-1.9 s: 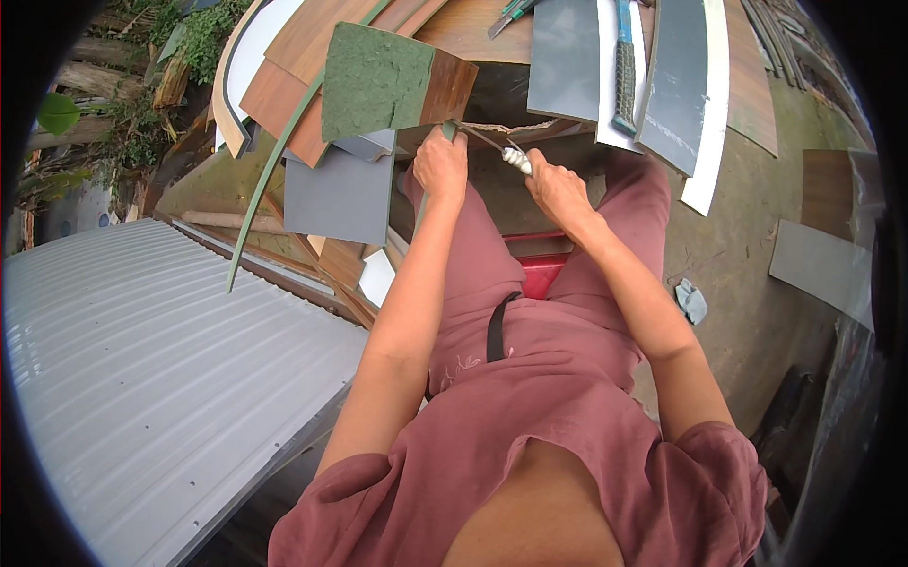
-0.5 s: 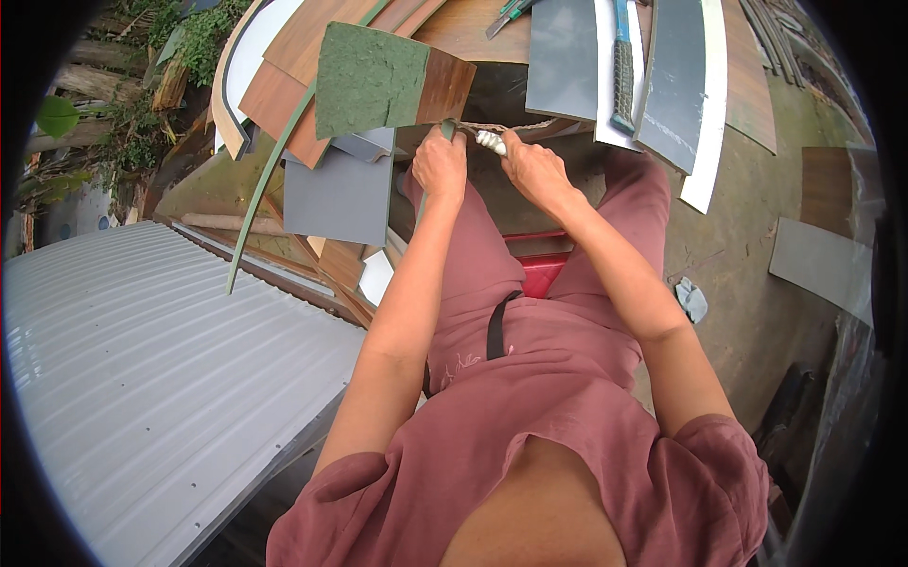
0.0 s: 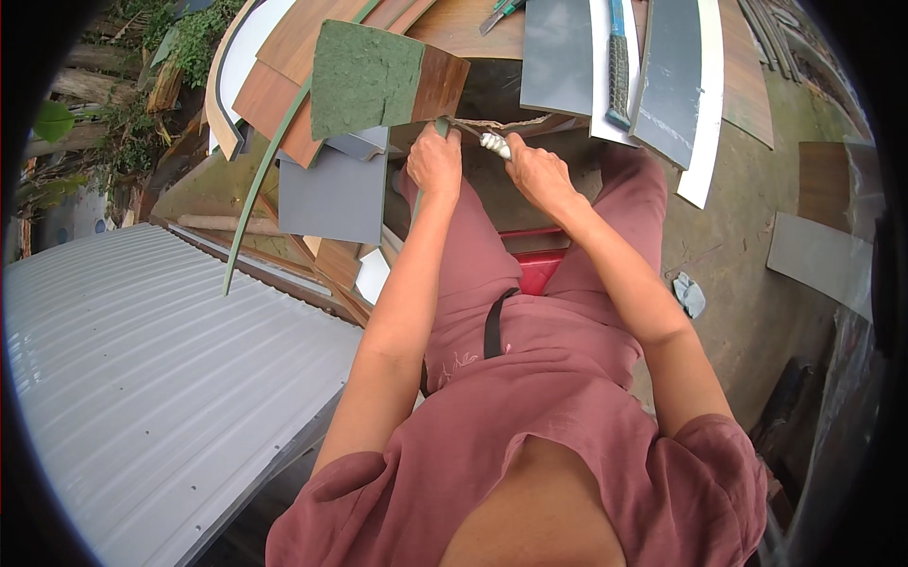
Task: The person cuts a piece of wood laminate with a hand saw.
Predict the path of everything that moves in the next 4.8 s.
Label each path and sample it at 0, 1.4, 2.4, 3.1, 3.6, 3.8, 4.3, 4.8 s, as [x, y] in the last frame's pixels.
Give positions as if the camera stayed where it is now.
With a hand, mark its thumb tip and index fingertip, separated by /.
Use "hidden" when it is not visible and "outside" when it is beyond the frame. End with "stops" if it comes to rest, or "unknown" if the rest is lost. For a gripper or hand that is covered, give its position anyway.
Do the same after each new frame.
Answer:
small hand saw with white wrapped handle: [490, 140] [509, 156] [494, 144] [510, 159] [489, 145] [514, 163] stops
right hand: [514, 161]/[520, 152] [528, 177]/[536, 167] [517, 167]/[522, 156] [530, 180]/[537, 171] [515, 167]/[521, 158] [530, 182]/[537, 173] [535, 186]/[542, 178] [531, 180]/[536, 172]

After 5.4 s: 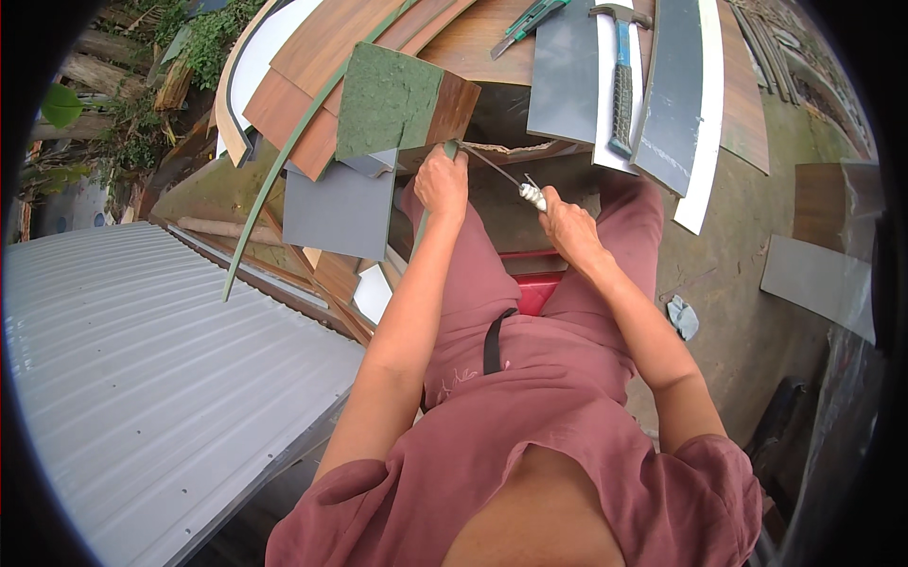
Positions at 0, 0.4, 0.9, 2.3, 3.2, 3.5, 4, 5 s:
small hand saw with white wrapped handle: [526, 190] [492, 164] [482, 157] [524, 193] [482, 157] [507, 177] [522, 189] [512, 183]
right hand: [542, 209]/[548, 200] [518, 185]/[524, 177] [508, 177]/[513, 170] [540, 211]/[547, 202] [507, 179]/[515, 171] [529, 197]/[537, 190] [543, 209]/[549, 202] [532, 203]/[539, 196]

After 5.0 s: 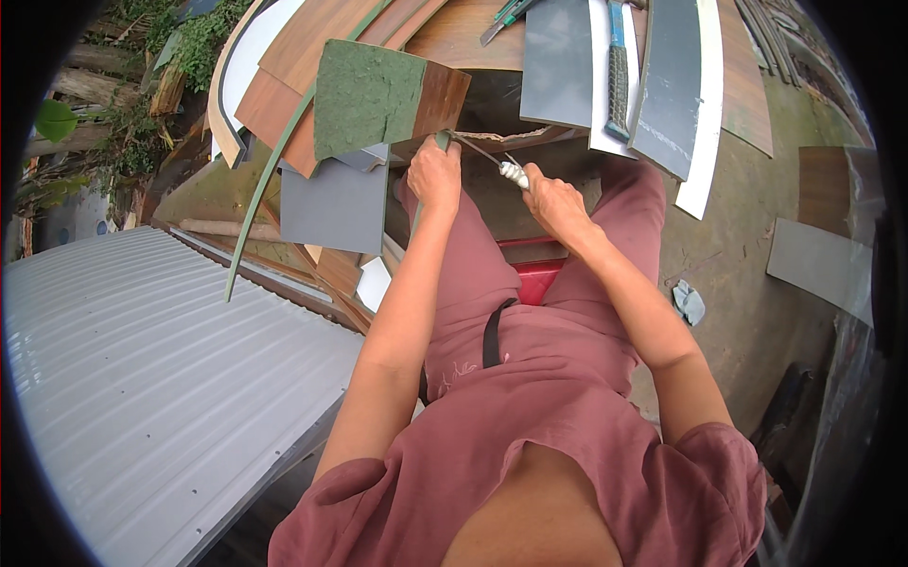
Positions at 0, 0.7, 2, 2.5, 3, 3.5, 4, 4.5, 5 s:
small hand saw with white wrapped handle: [508, 170] [515, 173] [483, 149] [503, 164] [516, 175] [526, 181] [501, 163] [473, 145] [472, 142]
right hand: [529, 190]/[536, 182] [534, 191]/[541, 185] [508, 167]/[513, 161] [523, 185]/[531, 176] [535, 196]/[543, 187] [541, 202]/[548, 190] [522, 183]/[531, 176] [496, 163]/[504, 156] [498, 161]/[504, 152]

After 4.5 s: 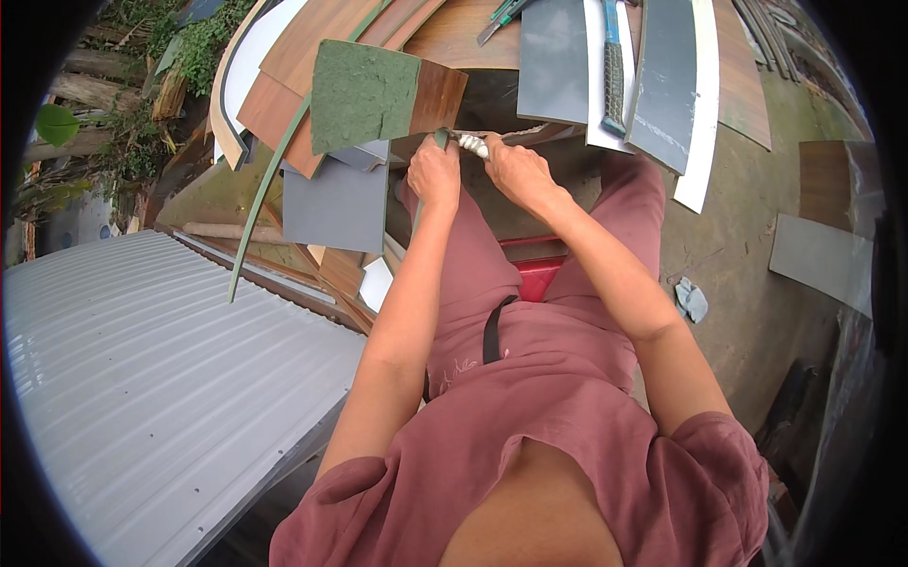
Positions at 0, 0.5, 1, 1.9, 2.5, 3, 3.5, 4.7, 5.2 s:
small hand saw with white wrapped handle: [470, 143] [469, 141] [485, 152] [506, 165] [503, 164] [478, 147] [467, 138] [467, 139] [490, 153]
right hand: [493, 161]/[501, 154] [495, 159]/[501, 150] [509, 171]/[516, 163] [528, 188]/[534, 180] [524, 186]/[530, 176] [501, 168]/[508, 159] [491, 157]/[496, 150] [493, 155]/[499, 149] [513, 172]/[521, 164]

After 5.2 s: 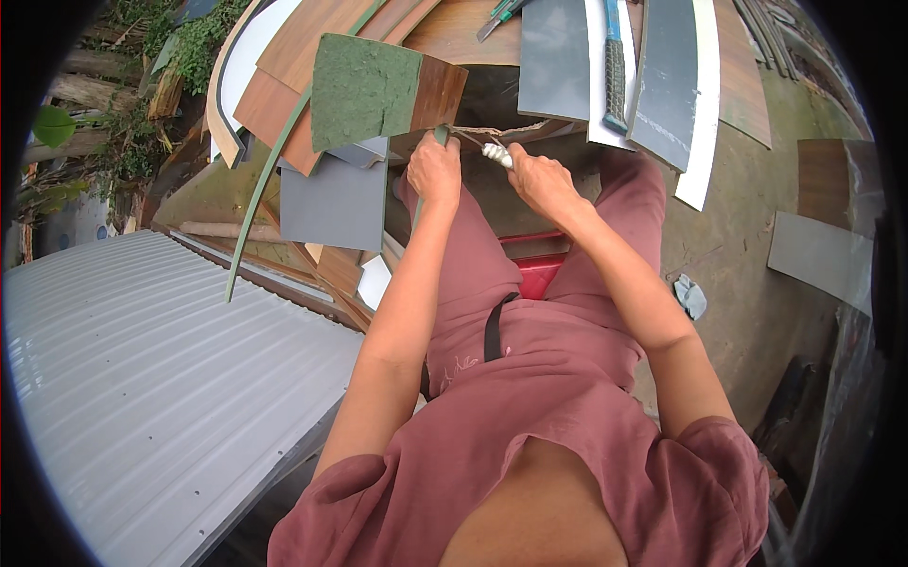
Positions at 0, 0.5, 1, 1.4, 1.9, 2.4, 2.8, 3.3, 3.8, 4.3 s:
small hand saw with white wrapped handle: [491, 150] [520, 174] [524, 177] [470, 140] [466, 136] [483, 149] [521, 176] [506, 165] [483, 146] [468, 139]
right hand: [514, 169]/[522, 162] [537, 195]/[544, 184] [540, 196]/[549, 187] [495, 157]/[501, 150] [493, 153]/[499, 147] [504, 165]/[511, 157] [538, 192]/[545, 185] [529, 183]/[535, 178] [507, 163]/[513, 157] [493, 157]/[500, 148]

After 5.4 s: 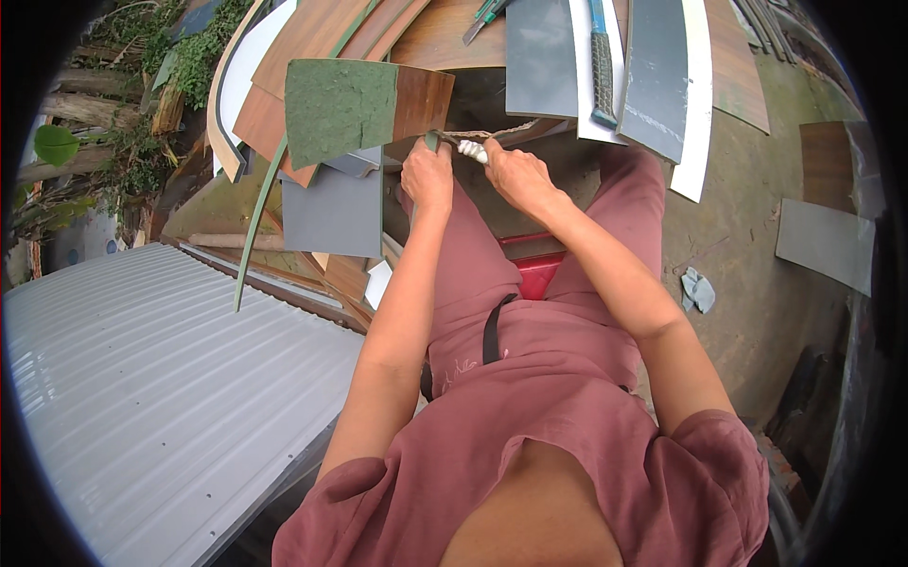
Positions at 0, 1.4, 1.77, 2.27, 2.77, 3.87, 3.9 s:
small hand saw with white wrapped handle: [468, 147] [475, 151] [480, 155] [502, 167] [504, 170] [499, 164] [508, 171]
right hand: [492, 162]/[497, 155] [500, 167]/[506, 160] [503, 171]/[510, 164] [518, 183]/[524, 175] [521, 186]/[527, 177] [518, 181]/[524, 171] [529, 190]/[534, 179]

